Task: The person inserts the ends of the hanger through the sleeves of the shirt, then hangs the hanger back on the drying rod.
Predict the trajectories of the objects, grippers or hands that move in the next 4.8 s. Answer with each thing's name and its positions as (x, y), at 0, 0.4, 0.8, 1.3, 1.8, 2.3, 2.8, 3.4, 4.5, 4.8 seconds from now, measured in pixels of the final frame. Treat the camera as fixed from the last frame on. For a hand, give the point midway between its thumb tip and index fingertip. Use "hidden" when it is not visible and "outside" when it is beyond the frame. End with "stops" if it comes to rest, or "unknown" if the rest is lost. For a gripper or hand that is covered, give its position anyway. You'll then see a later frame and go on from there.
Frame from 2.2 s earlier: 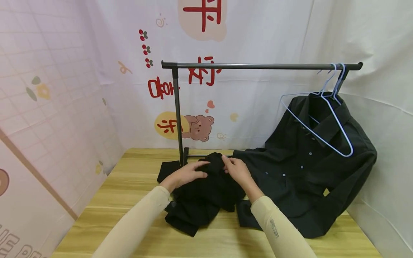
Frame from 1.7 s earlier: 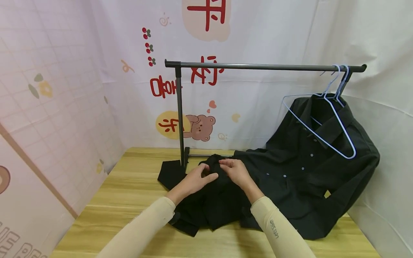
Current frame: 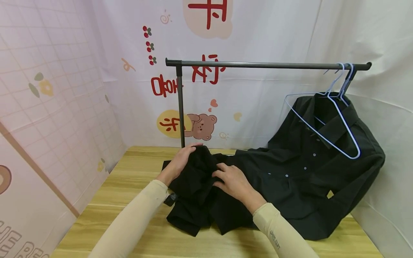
black button-up shirt: (204, 192) (209, 187) (210, 187) (217, 186) (216, 159) (212, 199) stops
left hand: (199, 145) (195, 155) (190, 165) (190, 169) (177, 116) (179, 173) (176, 175) (192, 170) (189, 173) (189, 173)
right hand: (213, 180) (231, 155) (241, 155) (244, 144) (249, 120) (238, 169) (233, 174) (232, 173) (237, 169) (245, 158)

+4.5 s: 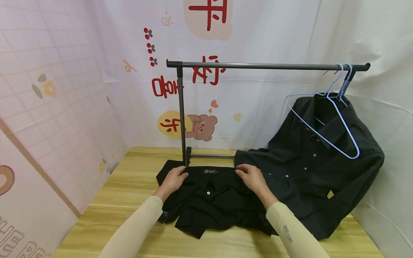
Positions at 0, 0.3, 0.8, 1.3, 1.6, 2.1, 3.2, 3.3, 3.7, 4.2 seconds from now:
light blue wire hanger: (328, 100) (328, 100) (328, 100) (328, 100) (327, 99) (328, 94) (278, 121) (270, 128) (251, 151) (240, 152)
right hand: (238, 169) (245, 158) (275, 131) (325, 103) (337, 110) (343, 107) (298, 132) (292, 138) (271, 153) (260, 157)

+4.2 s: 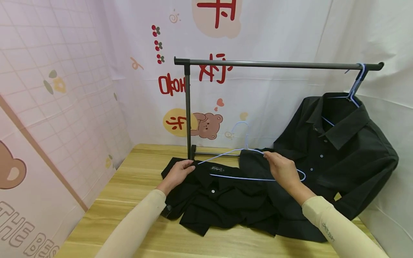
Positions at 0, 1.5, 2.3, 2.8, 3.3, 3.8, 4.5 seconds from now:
black button-up shirt: (216, 199) (211, 198) (210, 198) (212, 196) (218, 191) (221, 183) (224, 181)
light blue wire hanger: (247, 151) (215, 160) (217, 164) (225, 163) (241, 159) (259, 153) (266, 153)
left hand: (194, 165) (209, 161) (215, 161) (218, 165) (192, 168) (174, 170) (140, 156)
right hand: (266, 156) (234, 163) (224, 168) (227, 171) (242, 165) (258, 158) (265, 157)

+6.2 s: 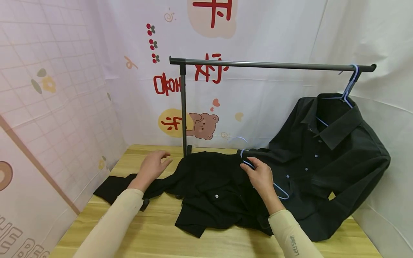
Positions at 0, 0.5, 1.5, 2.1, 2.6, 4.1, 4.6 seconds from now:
black button-up shirt: (218, 188) (214, 192) (208, 191) (208, 193) (209, 193) (210, 189) (213, 187)
light blue wire hanger: (242, 158) (226, 160) (198, 151) (195, 153) (192, 154) (195, 151) (214, 152)
left hand: (171, 158) (221, 162) (196, 157) (195, 160) (193, 160) (195, 159) (190, 160)
right hand: (244, 162) (228, 165) (249, 174) (249, 177) (253, 170) (243, 163) (247, 165)

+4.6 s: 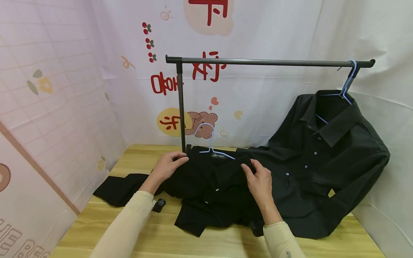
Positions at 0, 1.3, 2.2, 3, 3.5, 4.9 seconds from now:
black button-up shirt: (212, 186) (215, 183) (209, 191) (201, 169) (197, 166) (192, 158)
light blue wire hanger: (212, 151) (226, 147) (210, 158) (180, 132) (175, 129) (158, 123)
left hand: (188, 159) (162, 158) (191, 159) (167, 143) (160, 140) (148, 138)
right hand: (245, 164) (251, 163) (237, 169) (243, 176) (232, 199) (275, 167)

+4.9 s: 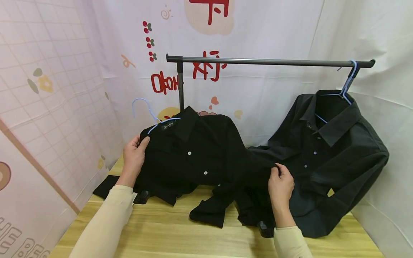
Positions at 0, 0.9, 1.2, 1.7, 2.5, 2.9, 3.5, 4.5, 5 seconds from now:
black button-up shirt: (192, 158) (193, 166) (197, 178) (200, 181) (205, 181) (221, 176) (229, 173) (239, 168) (239, 169)
light blue wire hanger: (159, 123) (174, 131) (188, 146) (194, 151) (210, 151) (242, 140) (257, 139) (270, 135) (268, 135)
left hand: (149, 137) (159, 144) (171, 153) (176, 156) (173, 155) (159, 168) (149, 178) (157, 184) (197, 210)
right hand: (275, 166) (245, 172) (244, 158) (230, 170) (240, 177) (266, 176) (274, 177) (278, 173) (275, 173)

